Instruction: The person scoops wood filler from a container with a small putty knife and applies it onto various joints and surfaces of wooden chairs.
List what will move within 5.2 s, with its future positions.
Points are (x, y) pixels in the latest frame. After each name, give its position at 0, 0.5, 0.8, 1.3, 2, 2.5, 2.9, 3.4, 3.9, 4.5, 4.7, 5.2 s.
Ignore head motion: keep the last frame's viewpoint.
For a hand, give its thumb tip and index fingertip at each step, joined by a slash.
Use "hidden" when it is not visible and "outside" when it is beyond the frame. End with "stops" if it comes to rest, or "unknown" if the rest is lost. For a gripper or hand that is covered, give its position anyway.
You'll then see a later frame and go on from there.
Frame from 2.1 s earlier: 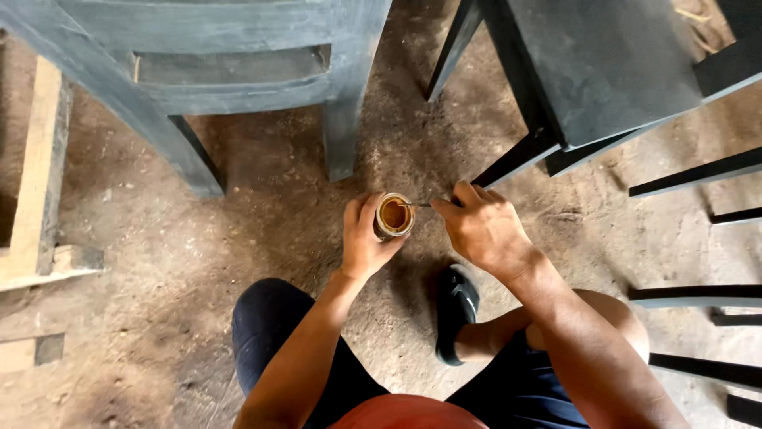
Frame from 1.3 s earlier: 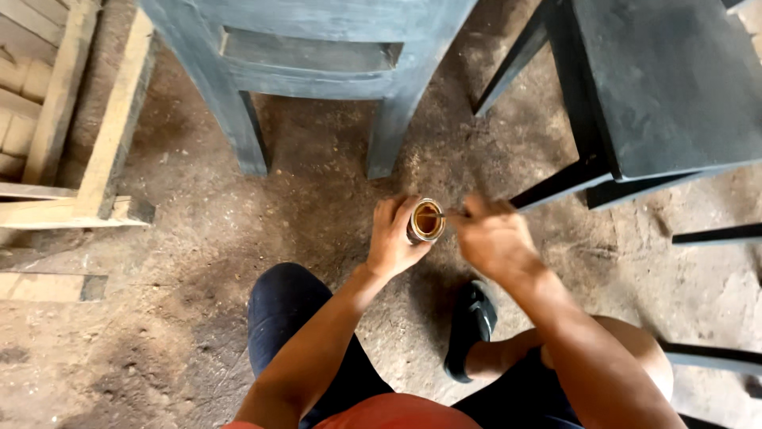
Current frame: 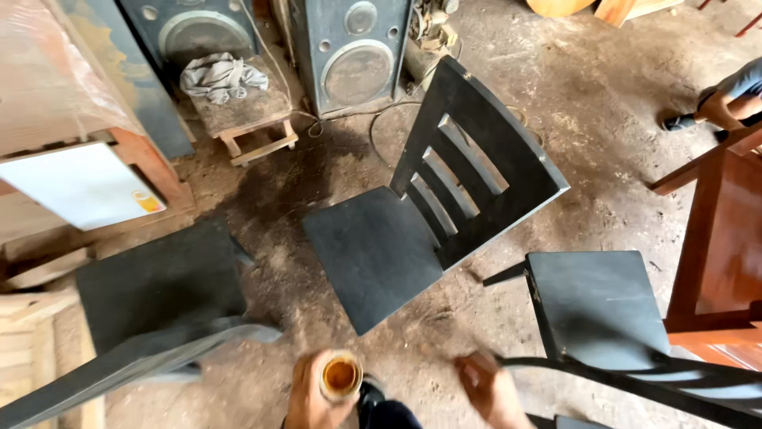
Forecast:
yellow can of wood filler: (339, 377) (295, 324) (302, 320) (397, 308) (410, 295) (414, 292) (416, 291) (414, 291) (414, 289) (408, 285) (433, 273) (467, 247)
small putty knife: (445, 356) (445, 320) (478, 331) (590, 293) (573, 249) (550, 227) (561, 230) (554, 233) (561, 230) (576, 220) (575, 216) (549, 231)
left hand: (352, 392)/(326, 349) (318, 340)/(283, 303) (324, 338)/(291, 298) (425, 323)/(378, 293) (428, 311)/(397, 277) (431, 307)/(404, 274) (432, 307)/(405, 272) (431, 307)/(404, 272) (432, 306)/(403, 270) (425, 300)/(397, 264) (443, 290)/(422, 250) (480, 263)/(457, 223)
right hand: (461, 367)/(456, 359) (465, 334)/(461, 324) (497, 345)/(493, 335) (616, 302)/(608, 295) (596, 259)/(586, 248) (577, 231)/(569, 224) (582, 234)/(574, 228) (571, 239)/(572, 238) (580, 236)/(587, 236) (589, 228)/(580, 215) (589, 224)/(582, 213) (561, 236)/(553, 228)

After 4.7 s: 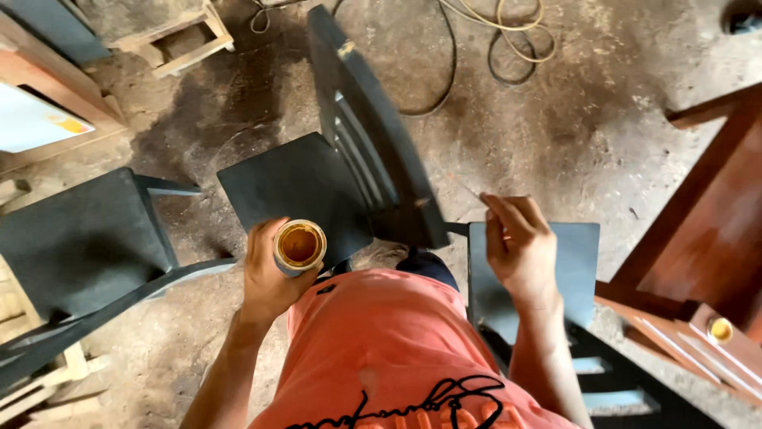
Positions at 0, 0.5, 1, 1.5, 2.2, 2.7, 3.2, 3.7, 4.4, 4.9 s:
yellow can of wood filler: (299, 247) (308, 241) (312, 279) (298, 278) (222, 323) (232, 377) (255, 393) (212, 391) (73, 392) (75, 339)
small putty knife: (479, 197) (470, 193) (463, 165) (439, 176) (523, 92) outside outside (570, 18) outside (302, 61)
dark slat-back wooden chair: (349, 179) (349, 179) (349, 179) (349, 179) (358, 150) (378, 142) (399, 160) (371, 163) (355, 179) (318, 190)
left hand: (315, 262)/(283, 221) (336, 254)/(290, 213) (344, 287)/(287, 253) (330, 285)/(269, 251) (263, 325)/(195, 304) (267, 363)/(200, 372) (287, 380)/(224, 394) (246, 380)/(180, 381) (118, 385)/(48, 377) (117, 339)/(40, 327)
right hand: (493, 210)/(486, 195) (483, 201)/(474, 189) (480, 176)/(473, 164) (442, 197)/(436, 201) (485, 98)/(497, 107) outside (543, 17)/(541, 11) (550, 47)/(553, 48) (399, 3)/(415, 14) (323, 68)/(337, 76)

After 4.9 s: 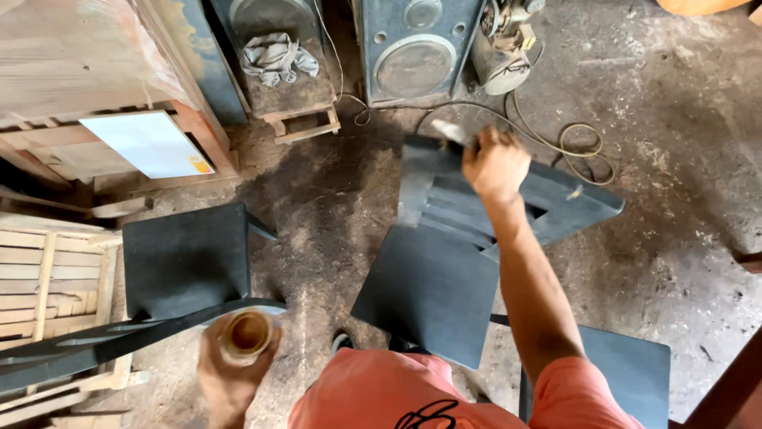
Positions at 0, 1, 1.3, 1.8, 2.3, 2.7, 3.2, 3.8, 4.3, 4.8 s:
yellow can of wood filler: (246, 335) (259, 145) (310, 100) (320, 101) (328, 99) (323, 95) (323, 98) (326, 95) stops
small putty knife: (455, 133) (406, 148) (393, 224) (332, 195) (330, 178) stops
dark slat-back wooden chair: (450, 238) (377, 241) (378, 224) (391, 224) (387, 223) (380, 217) stops
left hand: (274, 342)/(227, 319) (280, 161)/(239, 118) (325, 116)/(303, 88) (336, 122)/(311, 77) (341, 124)/(317, 82) (337, 118)/(314, 80) (338, 121)/(314, 79) (339, 116)/(317, 79) stops
right hand: (472, 140)/(483, 147) (406, 144)/(405, 147) (383, 232)/(386, 233) (329, 210)/(332, 200) (319, 193)/(329, 181) (318, 196)/(327, 182) (315, 193)/(326, 178) stops

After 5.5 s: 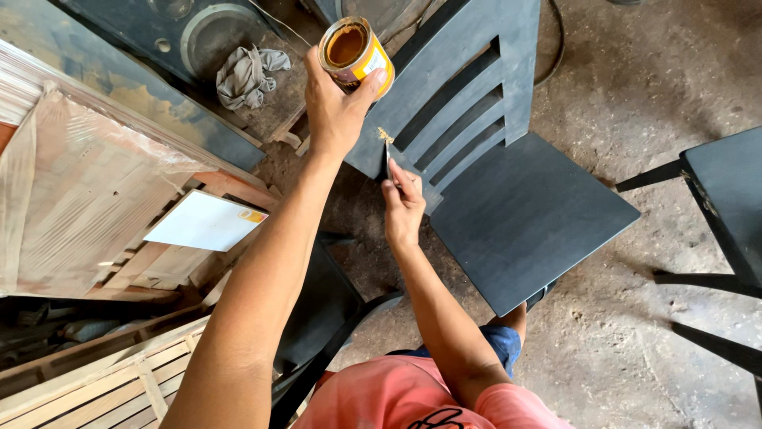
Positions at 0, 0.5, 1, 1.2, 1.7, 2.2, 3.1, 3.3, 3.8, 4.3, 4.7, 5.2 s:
yellow can of wood filler: (355, 56) (355, 59) (355, 57) (356, 55) (358, 61) (358, 62) (363, 65) (364, 62) (365, 61) (363, 60) (366, 62) (371, 63)
small putty knife: (387, 158) (384, 150) (375, 149) (374, 145) (376, 140) (376, 140) (379, 141) (384, 140) (384, 154) (392, 163) (481, 100) (496, 42)
dark slat-back wooden chair: (474, 161) (474, 164) (475, 164) (475, 162) (479, 165) (477, 165) (479, 167) (480, 165) (476, 167) (474, 167) (489, 168) (507, 160)
left hand: (381, 72)/(338, 44) (381, 74)/(339, 50) (380, 71)/(338, 46) (380, 69)/(336, 44) (381, 73)/(341, 51) (380, 74)/(340, 52) (384, 75)/(346, 53) (385, 73)/(346, 52) (387, 71)/(350, 53) (386, 70)/(345, 48) (389, 75)/(352, 49) (393, 77)/(355, 53)
right hand: (386, 181)/(392, 162) (383, 172)/(387, 151) (376, 174)/(381, 152) (377, 171)/(381, 149) (374, 166)/(380, 143) (378, 166)/(380, 144) (379, 166)/(384, 144) (384, 165)/(385, 143) (380, 173)/(384, 153) (396, 186)/(395, 167) (478, 126)/(483, 103) (483, 75)/(497, 50)

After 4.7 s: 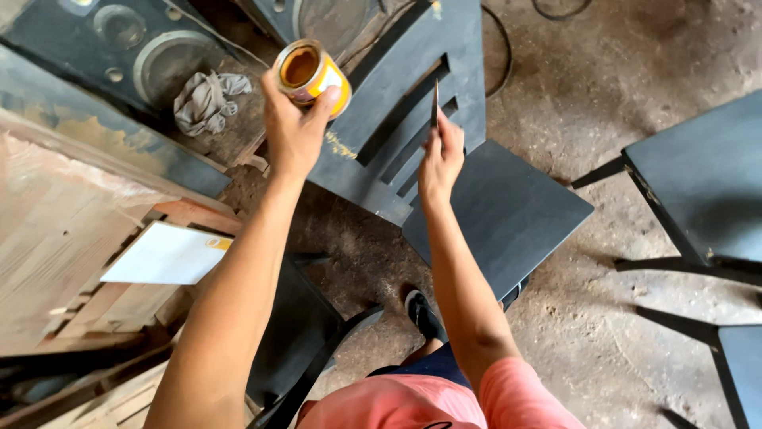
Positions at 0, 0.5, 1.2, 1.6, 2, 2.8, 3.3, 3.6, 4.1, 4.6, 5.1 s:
yellow can of wood filler: (311, 77) (316, 79) (314, 80) (310, 78) (300, 69) (300, 75) (297, 75) (296, 78) (292, 77) (306, 91) (293, 81)
small putty knife: (436, 105) (444, 47) (434, 37) (403, 96) (431, 196) (463, 112) (460, 109) (456, 111) (422, 216) (492, 270) (539, 267)
dark slat-back wooden chair: (446, 173) (458, 166) (457, 169) (449, 159) (450, 152) (438, 156) (435, 157) (433, 159) (431, 161) (432, 162) (451, 162)
left hand: (335, 89)/(296, 66) (340, 91)/(300, 69) (337, 92)/(297, 73) (334, 89)/(292, 68) (324, 81)/(284, 70) (325, 87)/(283, 70) (323, 88)/(279, 67) (321, 88)/(280, 72) (317, 89)/(274, 67) (322, 81)/(286, 68) (299, 62)/(262, 56)
right hand: (436, 130)/(437, 108) (435, 80)/(446, 55) (432, 80)/(439, 56) (408, 133)/(409, 111) (435, 214)/(432, 203) (474, 135)/(468, 111) (464, 125)/(461, 113) (463, 123)/(458, 114) (435, 232)/(429, 222) (499, 286)/(494, 274) (552, 283)/(542, 272)

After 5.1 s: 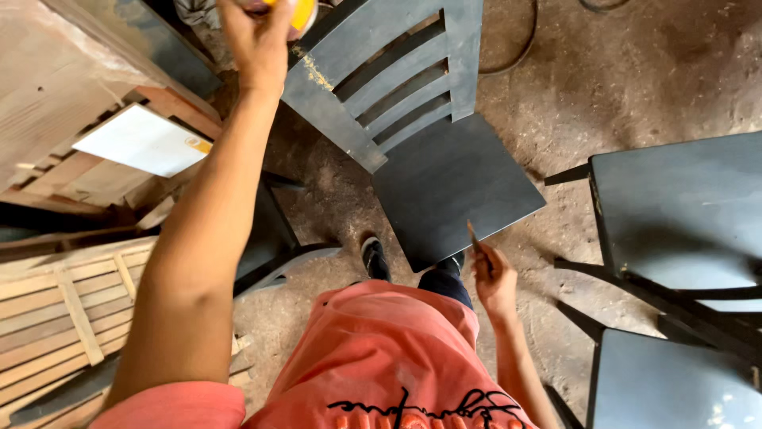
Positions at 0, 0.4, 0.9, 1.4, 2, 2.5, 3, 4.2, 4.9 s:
yellow can of wood filler: (280, 12) (282, 198) (328, 249) (317, 257) (290, 249) (294, 244) (294, 238) (285, 239) (273, 241)
small putty knife: (475, 241) (527, 204) (410, 232) (328, 265) (353, 267) (408, 155) (398, 131) (391, 122) (372, 156)
left hand: outside (307, 206)/(257, 184) (339, 267)/(307, 232) (335, 276)/(307, 240) (306, 265)/(265, 229) (316, 261)/(276, 223) (315, 255)/(275, 216) (306, 257)/(267, 218) (294, 256)/(253, 223)
right hand: (482, 256)/(477, 246) (530, 221)/(522, 214) (439, 244)/(423, 229) (354, 281)/(328, 262) (388, 278)/(374, 267) (405, 173)/(409, 161) (397, 146)/(403, 133) (384, 137)/(394, 122) (381, 170)/(375, 161)

